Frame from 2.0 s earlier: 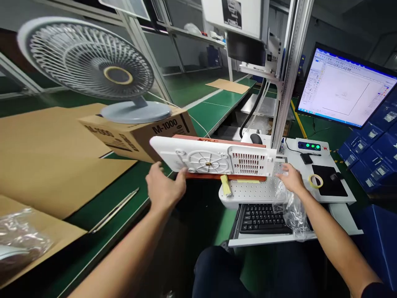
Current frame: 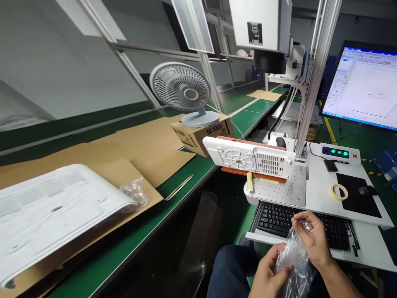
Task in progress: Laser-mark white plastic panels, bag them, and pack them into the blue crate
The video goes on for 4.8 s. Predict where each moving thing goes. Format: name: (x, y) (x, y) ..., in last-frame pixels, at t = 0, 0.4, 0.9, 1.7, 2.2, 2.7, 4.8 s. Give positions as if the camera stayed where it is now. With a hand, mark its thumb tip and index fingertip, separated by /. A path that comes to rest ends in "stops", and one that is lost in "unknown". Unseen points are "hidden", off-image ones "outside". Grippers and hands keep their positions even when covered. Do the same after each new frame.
clear plastic bag: (295, 263) (266, 265) (270, 260) (288, 250) (259, 258) (268, 281) (282, 183)
left hand: (292, 264)/(291, 251) (256, 259)/(255, 252) (275, 294)/(281, 273) (266, 253)/(272, 232) (264, 263)/(270, 248) unknown
right hand: (292, 221)/(294, 219) (292, 250)/(297, 232) (273, 270)/(273, 253) (302, 239)/(304, 227) (274, 270)/(265, 237) (271, 287)/(274, 249) (284, 173)/(287, 167)

